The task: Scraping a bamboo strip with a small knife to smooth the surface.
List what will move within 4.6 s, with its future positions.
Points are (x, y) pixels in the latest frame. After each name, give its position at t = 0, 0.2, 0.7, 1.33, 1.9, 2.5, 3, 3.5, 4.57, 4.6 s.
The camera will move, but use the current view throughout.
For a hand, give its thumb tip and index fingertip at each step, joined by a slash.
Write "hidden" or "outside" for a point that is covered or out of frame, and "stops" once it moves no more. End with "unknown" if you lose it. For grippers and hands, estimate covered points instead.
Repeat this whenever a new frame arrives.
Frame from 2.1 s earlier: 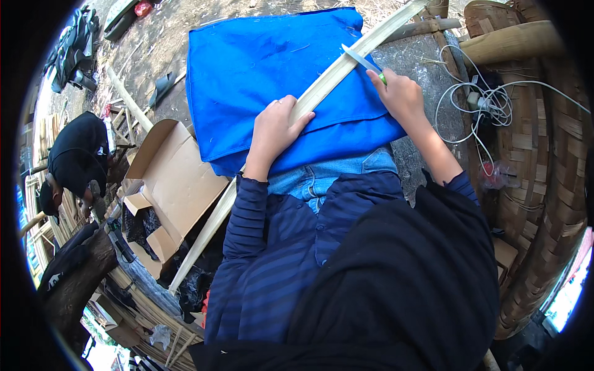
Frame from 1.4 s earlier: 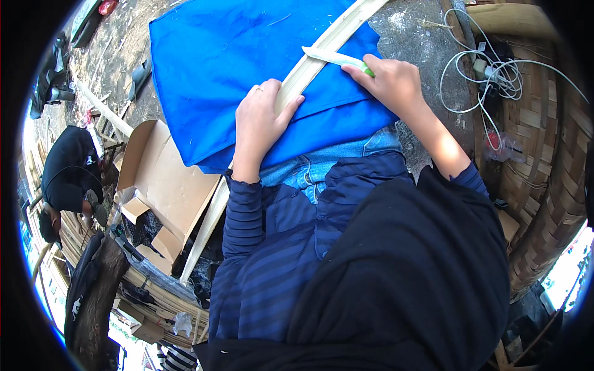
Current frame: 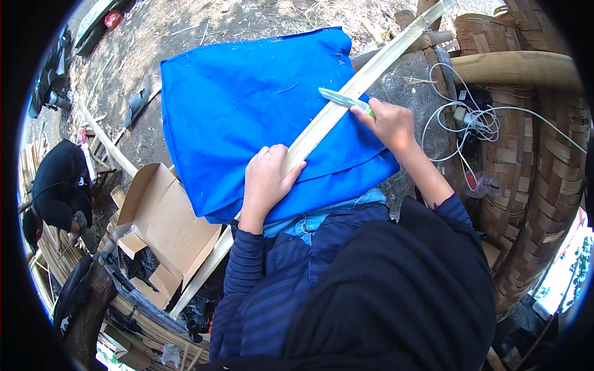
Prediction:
long pale bamboo strip: (295, 156) (296, 156) (297, 155) (299, 152) (300, 152) (299, 152) (297, 154) (296, 155) (305, 131) (305, 131)
small green-handled knife: (353, 104) (345, 117) (344, 121) (367, 90) (367, 87) (362, 99) (398, 77) (376, 79) (353, 100) (348, 104)
left hand: (303, 164)/(283, 157) (305, 162)/(285, 156) (305, 162)/(285, 157) (305, 161)/(286, 155) (307, 162)/(288, 156) (306, 161)/(287, 155) (305, 162)/(286, 157) (305, 163)/(285, 155) (313, 140)/(294, 134) (314, 141)/(294, 135)
right hand: (353, 114)/(375, 116) (352, 115)/(375, 118) (354, 114)/(375, 120) (360, 104)/(382, 110) (362, 103)/(383, 110) (370, 97)/(390, 105) (388, 87)/(401, 105) (380, 81)/(387, 103) (355, 110)/(379, 119) (349, 118)/(374, 125)

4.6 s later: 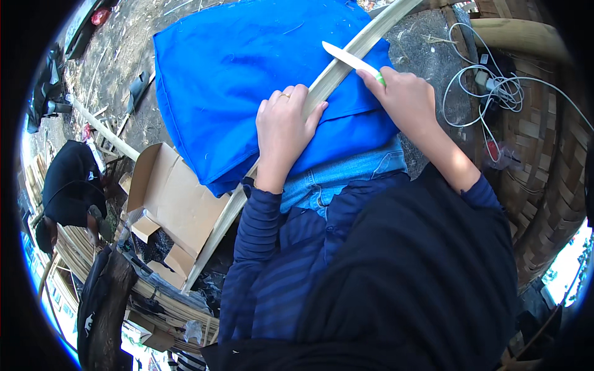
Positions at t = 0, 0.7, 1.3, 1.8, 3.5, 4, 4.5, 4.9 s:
long pale bamboo strip: (314, 96) (319, 99) (312, 107) (345, 123) (316, 92) (319, 94) (313, 95) (314, 98)
small green-handled knife: (360, 65) (419, 20) (378, 31) (424, 66) hidden hidden (549, 158) (368, 88)
left hand: (324, 107)/(303, 102) (327, 108)/(305, 103) (325, 115)/(303, 108) (339, 133)/(319, 130) (324, 100)/(301, 95) (328, 103)/(305, 97) stops
right hand: (362, 80)/(390, 88) (410, 29)/(425, 48) (381, 38)/(400, 55) (414, 68)/(413, 100) unknown

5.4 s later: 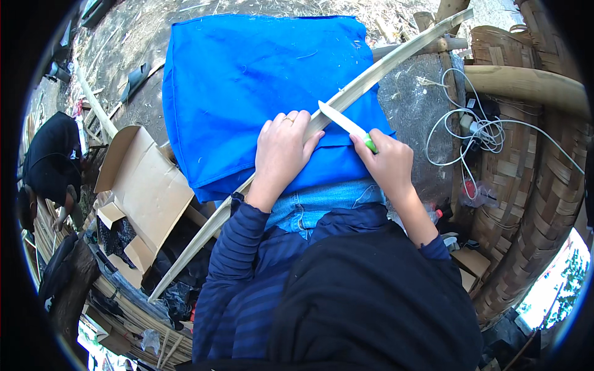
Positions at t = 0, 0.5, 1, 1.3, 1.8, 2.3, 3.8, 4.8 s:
small green-handled knife: (353, 129) (355, 116) (353, 110) (356, 108) (347, 100) (356, 99) (368, 109) (385, 89)
right hand: (359, 131)/(378, 144) (360, 121)/(382, 134) (354, 119)/(376, 131) (354, 118)/(376, 131) (347, 110)/(369, 121) (356, 109)/(378, 120) (376, 112)/(393, 124) (390, 96)/(408, 108)

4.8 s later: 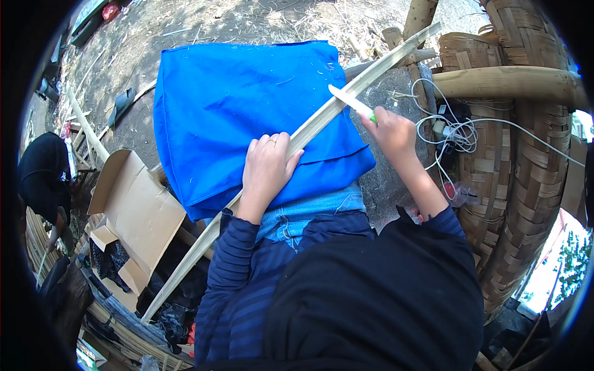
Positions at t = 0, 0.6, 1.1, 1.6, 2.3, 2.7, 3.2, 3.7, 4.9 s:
small green-handled knife: (359, 107) (357, 101) (345, 110) (352, 97) (351, 102) (338, 113) (363, 91) (351, 96) (343, 111)
right hand: (364, 113)/(381, 122) (357, 114)/(376, 119) (348, 117)/(368, 123) (349, 103)/(369, 111) (344, 112)/(364, 125) (342, 118)/(363, 127) (354, 106)/(373, 115) (348, 107)/(368, 116) (346, 117)/(365, 120)

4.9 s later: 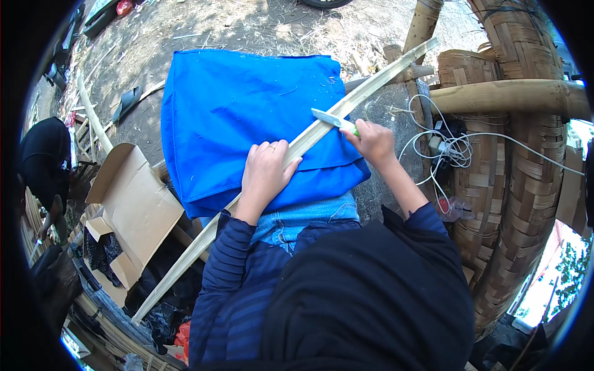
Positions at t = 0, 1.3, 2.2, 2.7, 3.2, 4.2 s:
small green-handled knife: (341, 123) (361, 103) (378, 88) (444, 87) (365, 94) (362, 100)
right hand: (344, 129)/(361, 133) (356, 111)/(373, 118) (378, 95)/(393, 103) (434, 81)/(439, 96) (369, 98)/(381, 105) (373, 98)/(386, 106)

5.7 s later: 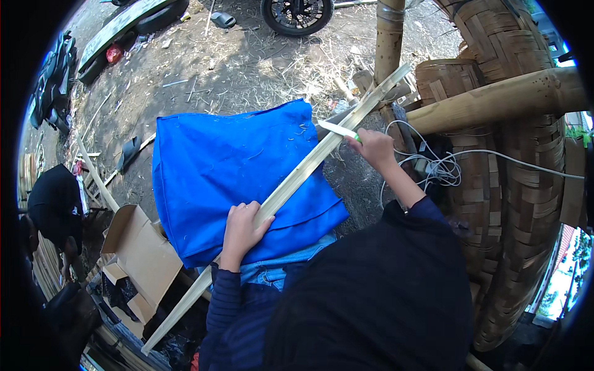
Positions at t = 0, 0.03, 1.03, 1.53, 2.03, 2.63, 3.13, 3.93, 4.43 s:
small green-handled knife: (345, 132) (357, 119) (367, 113) (391, 96) (364, 117) (379, 107) (375, 106) (374, 111) (366, 121)
right hand: (348, 137)/(363, 141) (351, 134)/(366, 140) (361, 121)/(377, 127) (375, 110)/(389, 117) (366, 118)/(379, 128) (387, 109)/(383, 123) (383, 106)/(384, 124) (380, 113)/(381, 131) (374, 121)/(375, 140)

